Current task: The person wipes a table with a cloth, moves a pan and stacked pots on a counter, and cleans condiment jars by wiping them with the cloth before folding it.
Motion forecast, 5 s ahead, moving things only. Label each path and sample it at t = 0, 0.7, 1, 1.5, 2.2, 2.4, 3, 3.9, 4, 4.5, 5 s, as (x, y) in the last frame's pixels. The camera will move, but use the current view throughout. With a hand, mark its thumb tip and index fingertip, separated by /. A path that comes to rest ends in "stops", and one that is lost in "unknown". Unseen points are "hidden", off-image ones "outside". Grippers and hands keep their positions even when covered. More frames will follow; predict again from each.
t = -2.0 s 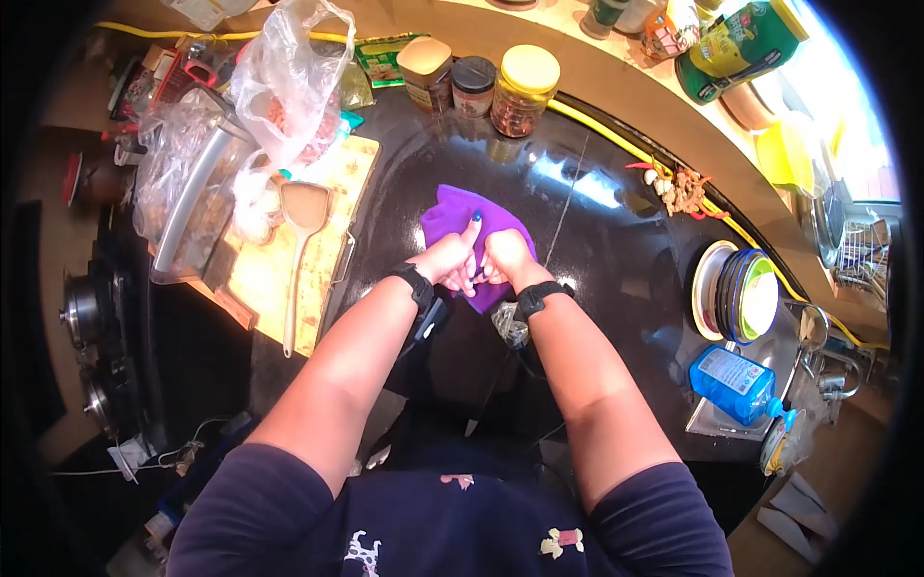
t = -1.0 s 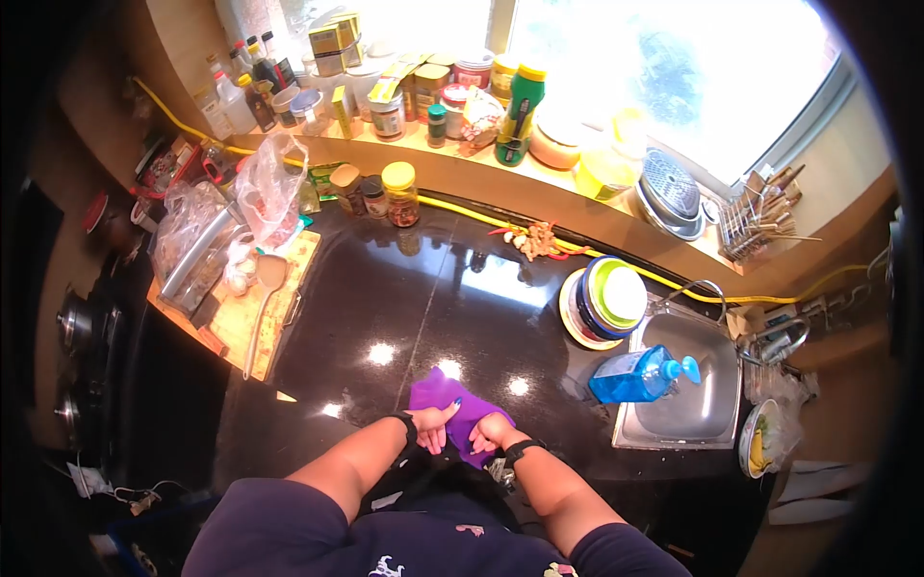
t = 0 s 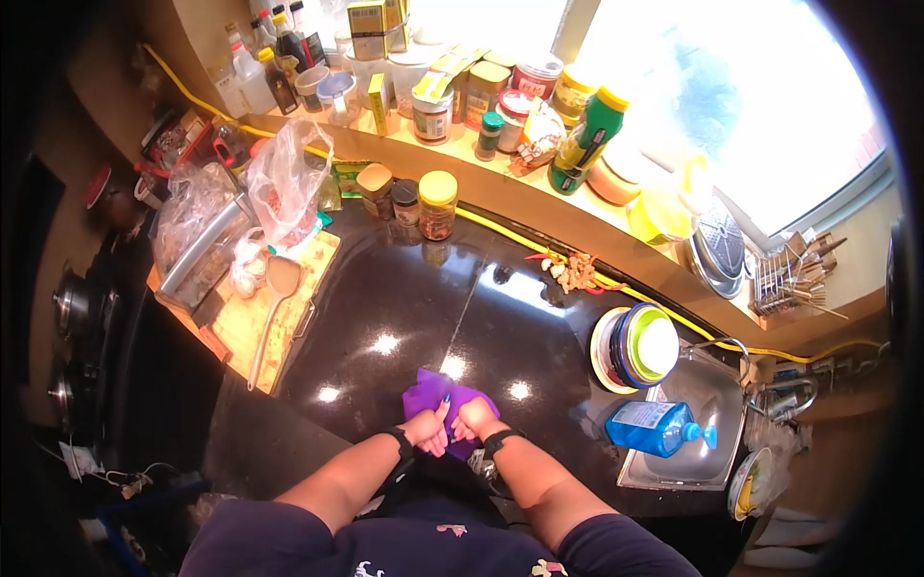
purple cloth: (449, 404) (455, 294) (462, 272) (467, 269) (492, 374) (509, 431) (539, 480) (556, 515) (558, 523) (593, 528) (600, 537)
left hand: (446, 400)/(442, 444) (462, 283)/(458, 318) (470, 259)/(468, 291) (473, 257)/(470, 292) (508, 369)/(480, 411) (535, 443)/(496, 468) (536, 485)/(494, 505) (535, 490)/(553, 468) (533, 501)/(552, 478) (553, 494)/(560, 479) (604, 538)/(598, 531)
right hand: (459, 413)/(453, 424) (466, 303)/(461, 313) (472, 281)/(467, 290) (474, 276)/(468, 286) (491, 401)/(485, 408) (509, 460)/(502, 466) (562, 493)/(549, 502) (538, 551)/(545, 533) (540, 557)/(550, 538) (581, 555)/(596, 544) (579, 538)/(605, 520)

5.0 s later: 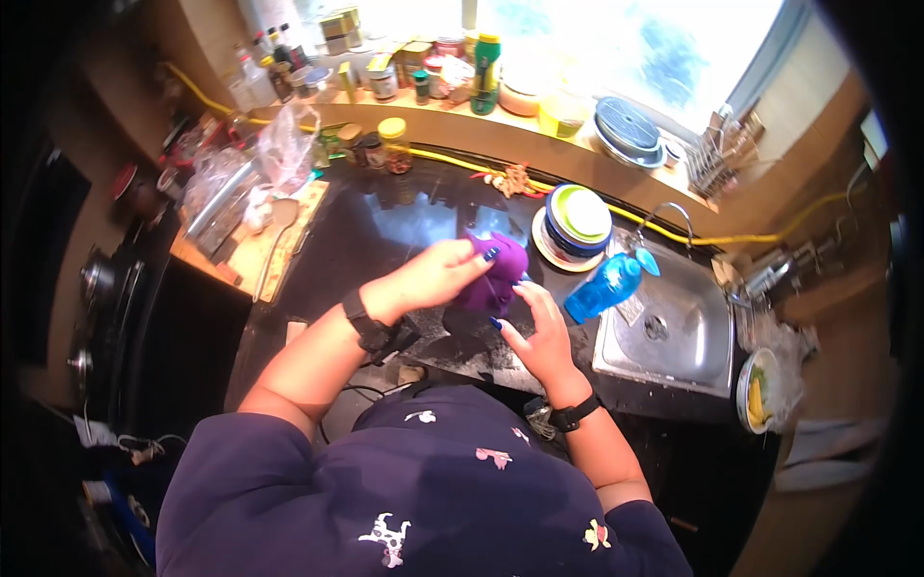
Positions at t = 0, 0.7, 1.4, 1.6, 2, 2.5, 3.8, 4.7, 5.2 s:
purple cloth: (495, 271) (449, 318) (432, 277) (432, 251) (491, 266) (462, 233) (435, 196) (454, 208) (455, 227)
clear jar with yellow lid: (396, 146) (396, 146) (396, 146) (396, 146) (396, 146) (396, 146) (396, 146) (412, 142) (421, 164)
left hand: (493, 261)/(496, 273) (452, 289)/(460, 292) (365, 232)/(373, 227) (340, 208)/(357, 199) (335, 176)/(364, 165) (397, 164)/(465, 159) (369, 161)/(364, 148) (387, 133)/(380, 84) (358, 158)/(340, 67)
right hand: (504, 324)/(517, 289) (469, 297)/(471, 293) (514, 268)/(505, 276) (562, 263)/(548, 265) (658, 290)/(632, 269) (531, 362)/(522, 349) (410, 199)/(420, 172) (423, 222)/(444, 194) (432, 208)/(468, 152)

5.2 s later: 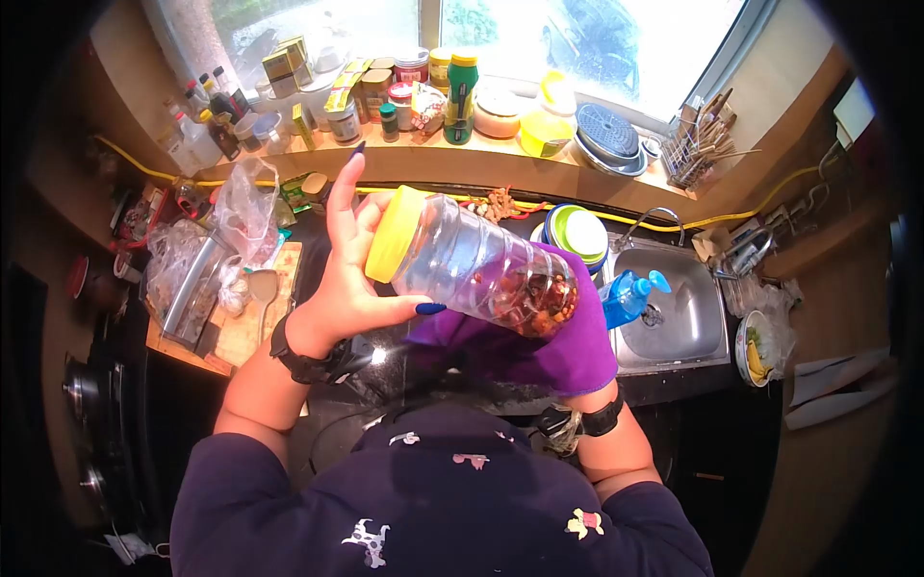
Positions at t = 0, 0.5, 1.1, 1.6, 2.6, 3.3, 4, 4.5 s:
purple cloth: (541, 343) (588, 364) (579, 360) (550, 325) (554, 343) (512, 355) (518, 334) (537, 313)
clear jar with yellow lid: (471, 263) (534, 310) (521, 320) (484, 308) (475, 317) (497, 262) (470, 266) (486, 271)
left hand: (432, 300)/(352, 152) (545, 400)/(493, 227) (510, 376)/(510, 273) (503, 356)/(494, 263) (424, 363)/(434, 296) (478, 329)/(450, 251) (449, 295)/(459, 240) (452, 293)/(447, 240)
right hand: (508, 323)/(534, 251) (501, 326)/(514, 273) (494, 347)/(529, 266) (499, 321)/(509, 262) (489, 349)/(513, 257) (466, 308)/(468, 255) (495, 242)/(483, 211) (476, 273)/(506, 206)

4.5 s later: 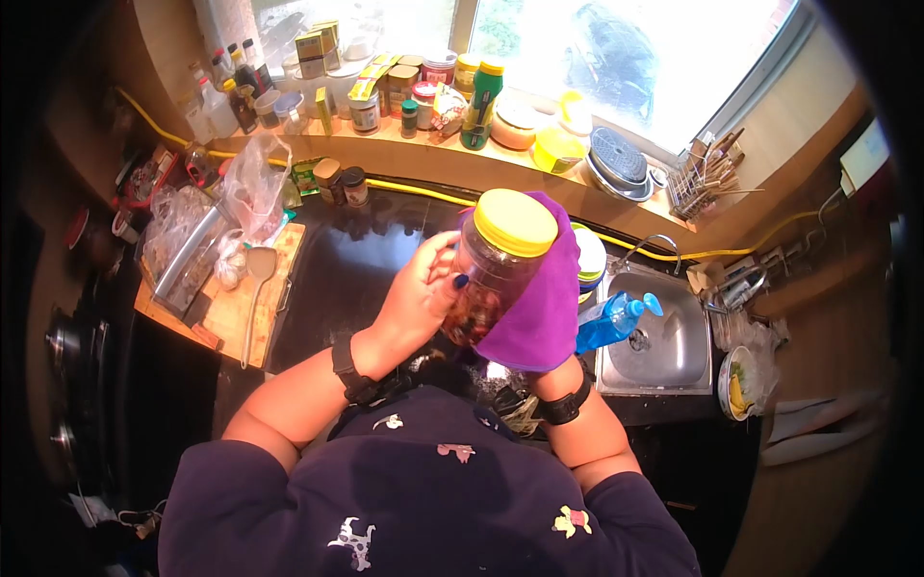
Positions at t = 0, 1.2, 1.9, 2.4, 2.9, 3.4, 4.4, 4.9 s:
purple cloth: (544, 310) (497, 338) (508, 340) (418, 273) (456, 289) (482, 299) (475, 279) (478, 291)
clear jar with yellow lid: (495, 268) (487, 257) (508, 267) (517, 321) (503, 309) (401, 208) (387, 180) (387, 182)
left hand: (465, 282)/(461, 234) (496, 319)/(448, 217) (475, 293)/(459, 213) (503, 367)/(489, 260) (485, 337)/(477, 256) (409, 225)/(384, 186) (397, 188)/(365, 160) (352, 203)/(348, 164)
right hand: (492, 264)/(525, 207) (469, 272)/(475, 246) (488, 272)/(500, 238) (477, 320)/(484, 276) (472, 298)/(467, 278) (464, 307)/(477, 273) (460, 278)/(466, 257) (468, 294)/(471, 267)

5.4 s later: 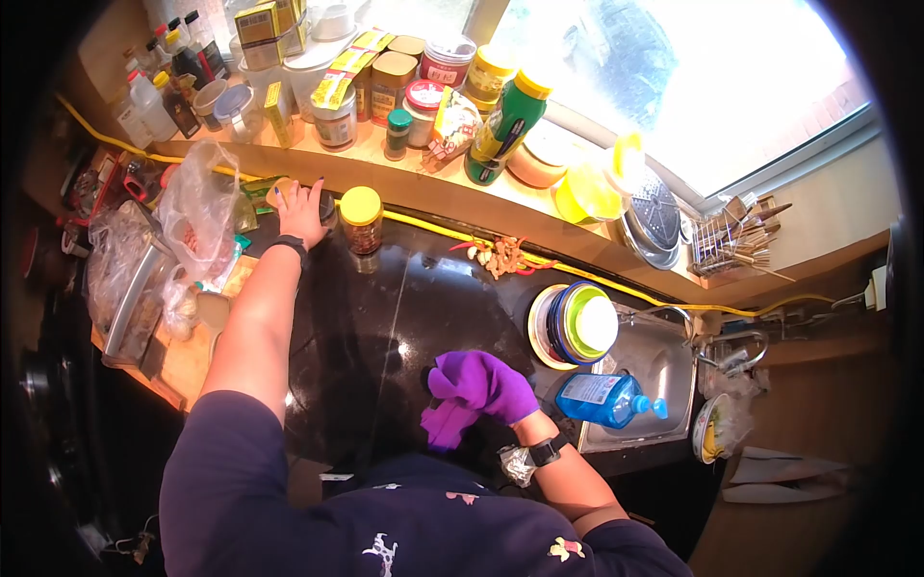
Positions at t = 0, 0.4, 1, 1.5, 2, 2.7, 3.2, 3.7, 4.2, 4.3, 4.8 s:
purple cloth: (476, 389) (473, 392) (474, 425) (536, 483) (509, 502) (457, 502) (502, 532) (492, 524) (485, 524) (486, 521) (506, 524)
spice jar with black lid: (323, 209) (318, 237) (404, 387) (461, 404) (540, 453) (508, 400) (442, 455) (455, 439) (522, 453) (525, 454) (502, 453)
left hand: (325, 228)/(318, 180) (321, 253)/(312, 217) (409, 440)/(337, 322) (460, 516)/(459, 394) (466, 474)/(486, 444) (385, 500)/(404, 473) (478, 517)/(477, 465) (483, 500)/(465, 463) (521, 531)/(531, 499) (528, 532)/(538, 498) (509, 571)/(513, 475)
right hand: (461, 387)/(466, 359) (457, 394)/(462, 359) (418, 428)/(412, 384) (477, 491)/(511, 420) (493, 563)/(496, 529) (463, 492)/(474, 463) (449, 534)/(492, 475) (460, 507)/(497, 456) (480, 489)/(483, 447) (467, 485)/(474, 452) (495, 444)/(479, 428)

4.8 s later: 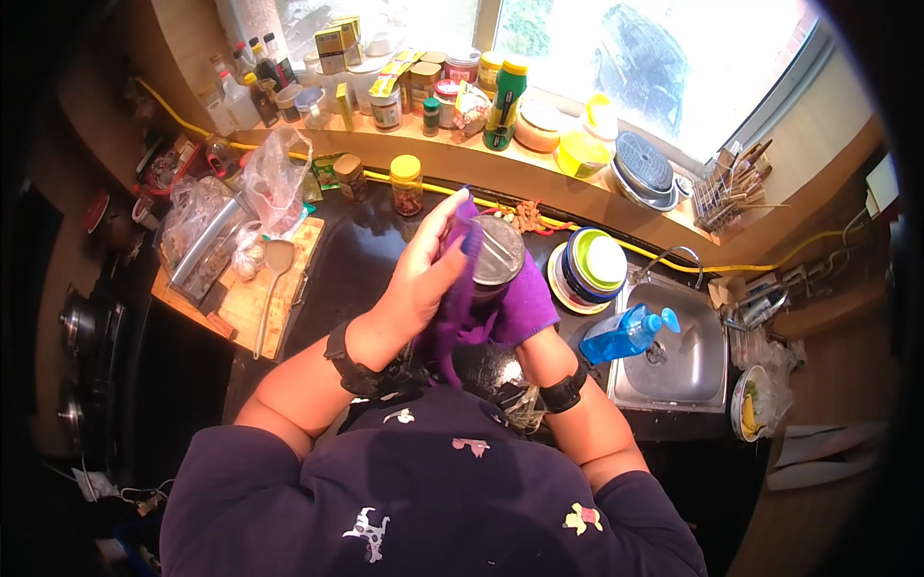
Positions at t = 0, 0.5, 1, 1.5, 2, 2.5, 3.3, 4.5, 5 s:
purple cloth: (491, 306) (500, 290) (511, 293) (499, 298) (483, 307) (505, 312) (461, 294) (467, 298) (426, 329)
spice jar with black lid: (491, 260) (486, 271) (484, 277) (480, 288) (494, 274) (483, 263) (365, 211) (375, 187) (375, 187)
left hand: (466, 244)/(475, 198) (456, 231)/(473, 234) (502, 301)/(488, 247) (452, 229)/(460, 214) (452, 229)/(459, 205) (498, 302)/(474, 239) (376, 226)/(363, 208) (407, 248)/(400, 231) (403, 334)/(404, 325)
right hand: (482, 243)/(470, 232) (481, 248)/(484, 241) (476, 267)/(495, 246) (464, 283)/(464, 249) (469, 270)/(457, 251) (471, 273)/(462, 255) (453, 265)/(441, 286) (457, 279)/(445, 286) (399, 324)/(393, 322)

